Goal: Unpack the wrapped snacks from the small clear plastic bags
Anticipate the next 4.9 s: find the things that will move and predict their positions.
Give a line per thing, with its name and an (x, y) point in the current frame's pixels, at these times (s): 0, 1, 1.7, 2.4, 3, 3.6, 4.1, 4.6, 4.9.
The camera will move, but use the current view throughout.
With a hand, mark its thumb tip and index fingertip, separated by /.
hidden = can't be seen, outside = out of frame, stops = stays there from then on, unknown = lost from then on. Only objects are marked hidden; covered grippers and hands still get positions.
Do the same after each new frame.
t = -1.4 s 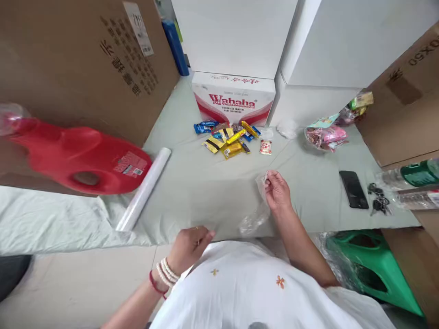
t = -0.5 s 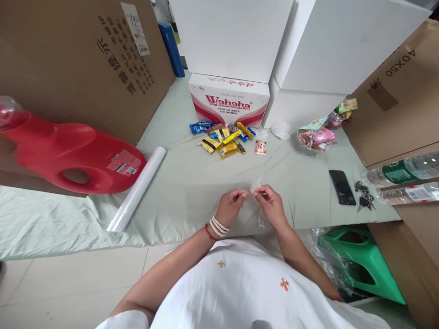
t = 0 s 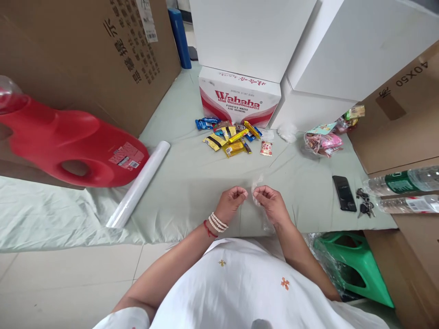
clear plastic wrap sheet: (258, 197) (247, 189) (249, 187) (255, 196) (250, 199) (248, 193) (248, 196) (240, 197) (239, 201)
left hand: (250, 193)/(247, 196) (250, 193)/(246, 197) (256, 197)/(250, 202) (240, 200)/(237, 204) (243, 192)/(241, 201) (221, 185)/(220, 192) (217, 177)/(212, 184) (207, 177)/(204, 183) (217, 171)/(214, 169)
right hand: (253, 193)/(254, 194) (249, 189)/(250, 191) (251, 188)/(252, 190) (271, 186)/(268, 188) (249, 196)/(250, 200) (273, 189)/(274, 193) (273, 185)/(275, 190) (271, 188)/(272, 193) (269, 190)/(268, 195)

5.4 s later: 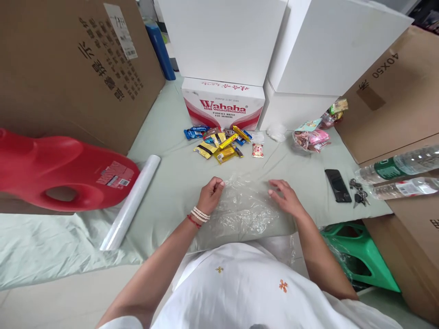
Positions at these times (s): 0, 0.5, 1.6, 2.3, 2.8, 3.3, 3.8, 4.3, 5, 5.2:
clear plastic wrap sheet: (244, 208) (237, 212) (241, 203) (241, 203) (242, 203) (238, 186) (236, 186) (236, 196) (237, 194) (246, 193)
golden yellow snack packet: (225, 154) (225, 154) (225, 154) (240, 188) (241, 193) (241, 193) (244, 195) (236, 197) (238, 193) (245, 192)
left hand: (225, 184)/(221, 188) (220, 185)/(216, 187) (226, 198)/(225, 183) (225, 197)/(225, 183) (218, 233)/(221, 229) (215, 179)/(213, 179) (238, 199)/(244, 193) (224, 199)/(232, 198) (229, 193)/(228, 195) (239, 192)/(244, 192)
right hand: (266, 192)/(266, 184) (253, 180)/(254, 181) (254, 156)/(251, 153) (246, 193)/(242, 185) (265, 228)/(260, 222) (263, 185)/(261, 186) (242, 176)/(242, 164) (246, 201)/(237, 201) (243, 202)/(233, 204) (247, 207)/(238, 203)

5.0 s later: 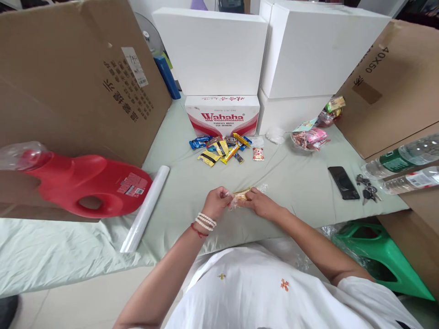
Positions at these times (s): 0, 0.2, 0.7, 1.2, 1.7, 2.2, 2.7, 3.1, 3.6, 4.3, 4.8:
clear plastic wrap sheet: (240, 196) (248, 195) (246, 194) (254, 190) (318, 130) (316, 129) (330, 128) stops
golden yellow snack packet: (241, 196) (247, 194) (246, 194) (255, 190) (318, 130) (316, 129) (330, 128) stops
mint green snack packet: (306, 125) (306, 125) (306, 125) (306, 125) (306, 125) (306, 125) (295, 126) (300, 132) stops
left hand: (232, 195)/(232, 198) (242, 194)/(247, 194) (243, 196)/(241, 187) (248, 195)/(246, 187) (216, 220)/(211, 215) (211, 223)/(206, 221) (213, 223)/(209, 224) (212, 225)/(213, 224) (283, 148)/(280, 149) (299, 138)/(294, 138) (296, 136)/(295, 139)
right hand: (247, 204)/(238, 206) (250, 208)/(241, 205) (253, 190)/(251, 190) (261, 192)/(258, 182) (322, 123)/(320, 123) (324, 114)/(321, 118) (287, 133)/(290, 125) (298, 134)/(300, 127) (301, 135)/(296, 131) (298, 139)/(295, 135) (300, 139)/(296, 129)

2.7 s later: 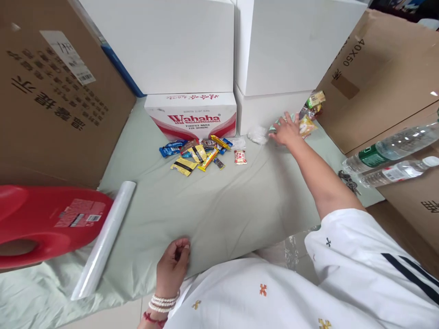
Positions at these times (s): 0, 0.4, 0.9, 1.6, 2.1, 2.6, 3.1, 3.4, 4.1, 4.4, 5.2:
clear plastic wrap sheet: (307, 126) (307, 126) (307, 126) (307, 126) (307, 126) (310, 125) (304, 124) (307, 117) stops
golden yellow snack packet: (307, 126) (307, 126) (307, 126) (307, 126) (307, 126) (310, 125) (304, 124) (307, 117) stops
clear plastic wrap sheet: (239, 143) (239, 143) (239, 143) (239, 143) (239, 143) (239, 143) (239, 143) (239, 143) (239, 143) (239, 143) (235, 196)
mint green snack packet: (277, 125) (282, 131) (283, 133) (284, 134) (284, 133) (290, 125) stops
clear bowl of snacks: (290, 144) (290, 144) (290, 144) (294, 143) (293, 144) (295, 144) (295, 145) (297, 144) (298, 138) stops
left hand: (191, 245)/(188, 243) (190, 247)/(193, 244) (266, 150)/(263, 152) (282, 138)/(277, 138) (279, 135)/(278, 139) (282, 130)/(279, 130) (282, 129)/(273, 127) (263, 159)/(261, 154) (203, 228)/(203, 227) (197, 241)/(200, 241) (227, 210)/(231, 213)
right hand: (269, 134)/(272, 124) (280, 134)/(283, 126) (284, 134)/(278, 130) (280, 139)/(278, 134) (283, 139)/(278, 128) (315, 117)/(317, 113) (297, 126)/(302, 117) (307, 132)/(314, 117) (293, 140)/(294, 127) (266, 141)/(263, 142) (238, 210)/(239, 213)

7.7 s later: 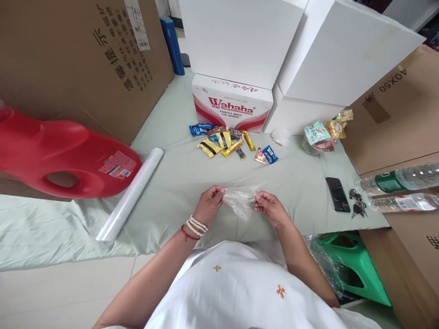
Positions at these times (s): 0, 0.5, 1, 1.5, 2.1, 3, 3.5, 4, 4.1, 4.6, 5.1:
clear plastic wrap sheet: (239, 201) (235, 202) (249, 199) (249, 191) (253, 191) (237, 205) (243, 196) (246, 193) (242, 193) stops
left hand: (226, 188)/(224, 195) (224, 204)/(219, 194) (251, 197)/(246, 202) (218, 190)/(215, 194) (245, 182)/(240, 190) (214, 183)/(211, 191) (208, 168)/(209, 172) (226, 205)/(225, 184) (226, 208)/(224, 187) (227, 208)/(226, 188) unknown
right hand: (256, 196)/(256, 201) (254, 189)/(252, 196) (249, 196)/(248, 203) (268, 191)/(265, 198) (260, 195)/(258, 203) (256, 193)/(259, 189) (271, 175)/(271, 177) (270, 168)/(271, 171) (266, 155)/(267, 158) (246, 140)/(252, 143) (238, 143)/(244, 142)

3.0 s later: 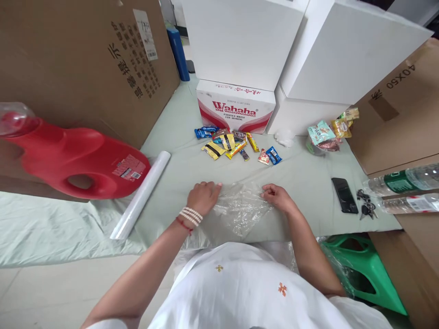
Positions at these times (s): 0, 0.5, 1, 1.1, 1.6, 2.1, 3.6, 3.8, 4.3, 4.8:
clear plastic wrap sheet: (241, 206) (248, 196) (250, 194) (246, 194) (246, 194) (246, 194) (246, 194) (246, 195) (241, 185) (245, 185)
yellow snack bar: (252, 142) (252, 142) (252, 142) (252, 142) (256, 139) (247, 144) (243, 188) (246, 187) (246, 187) (251, 188)
yellow snack bar: (236, 149) (236, 149) (236, 149) (236, 149) (236, 149) (236, 149) (245, 194) (248, 193) (248, 193) (253, 193)
small dark candy packet: (244, 154) (244, 154) (244, 154) (244, 154) (244, 154) hidden (248, 200) (252, 198) stops
left hand: (219, 185)/(216, 192) (213, 170)/(214, 174) (230, 206)/(229, 185) (230, 209)/(229, 188) (232, 208)/(231, 189) unknown
right hand: (260, 194)/(263, 190) (275, 176)/(275, 178) (274, 169)/(275, 172) (270, 157)/(270, 159) (250, 141)/(256, 145) (242, 145)/(248, 143) (255, 213)/(250, 194) (266, 227)/(263, 215) (266, 184)/(265, 186) (245, 172)/(244, 163)

